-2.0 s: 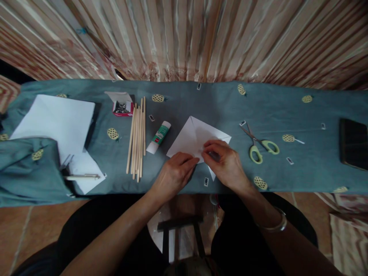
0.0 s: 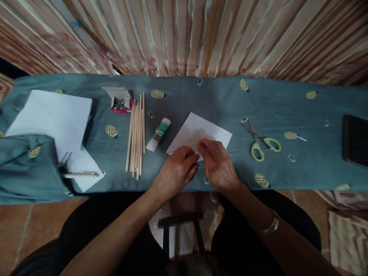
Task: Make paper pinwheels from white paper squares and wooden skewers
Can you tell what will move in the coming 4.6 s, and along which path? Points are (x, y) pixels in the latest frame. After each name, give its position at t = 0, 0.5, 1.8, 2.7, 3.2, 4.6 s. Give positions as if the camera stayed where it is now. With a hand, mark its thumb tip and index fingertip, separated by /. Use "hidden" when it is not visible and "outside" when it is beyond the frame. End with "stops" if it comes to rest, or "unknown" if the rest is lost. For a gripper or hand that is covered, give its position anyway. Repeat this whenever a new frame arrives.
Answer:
left hand: (196, 164)/(200, 160) (196, 162)/(198, 160) (201, 169)/(201, 168) (202, 171)/(207, 163) (202, 171)/(206, 167) (202, 171)/(204, 167)
right hand: (202, 156)/(191, 147) (219, 136)/(218, 117) (224, 157)/(217, 151) (208, 153)/(208, 155) (206, 152)/(208, 155) (206, 157)/(195, 149)

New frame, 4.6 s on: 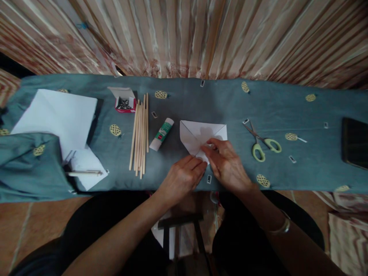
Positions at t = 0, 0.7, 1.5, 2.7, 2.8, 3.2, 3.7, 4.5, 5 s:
left hand: (205, 171)/(207, 167) (206, 171)/(208, 168) (189, 149)/(194, 147) (202, 168)/(202, 170) (203, 170)/(202, 171) (205, 173)/(211, 162) (206, 174)/(210, 171) stops
right hand: (208, 157)/(197, 149) (217, 148)/(207, 138) (231, 148)/(229, 141) (224, 156)/(221, 154) (220, 153)/(218, 151) (210, 148)/(209, 150) (209, 148)/(207, 151) (209, 147)/(207, 150) (209, 149)/(201, 146)

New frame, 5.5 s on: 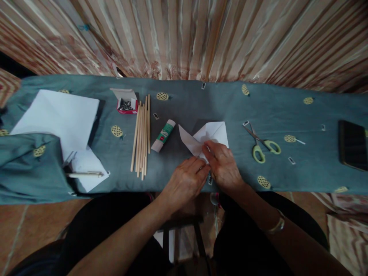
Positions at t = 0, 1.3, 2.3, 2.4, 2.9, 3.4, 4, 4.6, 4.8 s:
left hand: (208, 174)/(209, 172) (210, 176)/(206, 164) (203, 166)/(203, 165) (203, 164)/(202, 165) (204, 162)/(204, 161) (205, 164)/(209, 161) stops
right hand: (206, 158)/(197, 148) (229, 151)/(229, 144) (238, 149)/(229, 143) (238, 151)/(223, 144) (220, 153)/(217, 155) (215, 150)/(212, 150) (215, 150)/(211, 151) (214, 150)/(209, 147) (214, 151)/(207, 144)

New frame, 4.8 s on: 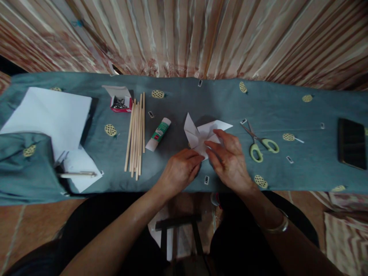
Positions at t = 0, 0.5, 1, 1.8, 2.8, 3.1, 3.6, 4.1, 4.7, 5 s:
left hand: (199, 162)/(205, 161) (200, 163)/(205, 161) (199, 162)/(205, 162) (201, 163)/(205, 164) (198, 160)/(204, 157) (197, 155)/(200, 153) (191, 150)/(196, 147) (187, 147)/(175, 119) (202, 153)/(197, 144) (200, 150)/(194, 141)
right hand: (210, 150)/(202, 143) (210, 151)/(201, 143) (211, 155)/(201, 144) (205, 153)/(192, 140) (215, 152)/(200, 143) (217, 153)/(203, 141) (223, 142)/(225, 128) (216, 139)/(221, 125) (222, 147)/(226, 124) (217, 148)/(222, 123)

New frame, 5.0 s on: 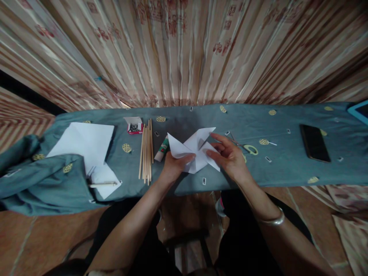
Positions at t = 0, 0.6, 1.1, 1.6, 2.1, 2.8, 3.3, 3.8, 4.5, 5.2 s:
white paper pinwheel: (196, 153) (139, 126) (118, 123) (120, 129) (112, 130) (85, 131) (84, 131) (88, 131) (105, 128) (180, 138)
left hand: (196, 155)/(191, 149) (144, 126)/(134, 117) (122, 125)/(109, 119) (122, 132)/(112, 128) (114, 133)/(104, 128) (91, 136)/(74, 128) (88, 134)/(73, 126) (89, 134)/(75, 125) (108, 132)/(101, 126) (181, 141)/(171, 135)
right hand: (206, 152)/(209, 136) (196, 145)/(194, 140) (174, 144)/(169, 143) (172, 147)/(161, 138) (169, 150)/(157, 143) (143, 133)/(139, 132) (135, 128)/(134, 126) (133, 127)/(131, 125) (160, 133)/(158, 135) (199, 158)/(195, 157)

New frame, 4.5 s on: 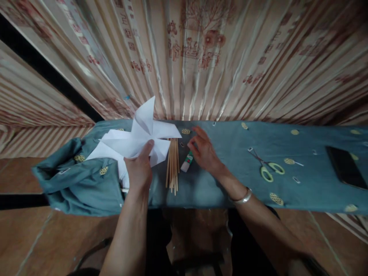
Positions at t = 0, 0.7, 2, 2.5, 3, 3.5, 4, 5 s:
white paper pinwheel: (151, 136) (212, 150) (223, 157) (226, 161) stops
left hand: (154, 140)/(148, 134) (214, 153)/(202, 146) (225, 159)/(219, 156) (226, 162)/(221, 156) (228, 162)/(221, 157) (227, 163)/(222, 159) (228, 164)/(221, 160) (230, 162)/(221, 156)
right hand: (190, 144)/(187, 145) (224, 171)/(219, 170) (235, 167)/(232, 166) (231, 166)/(230, 166) (230, 166)/(229, 165) (230, 166)/(230, 166) (229, 166)/(229, 166) (233, 164)/(233, 162)

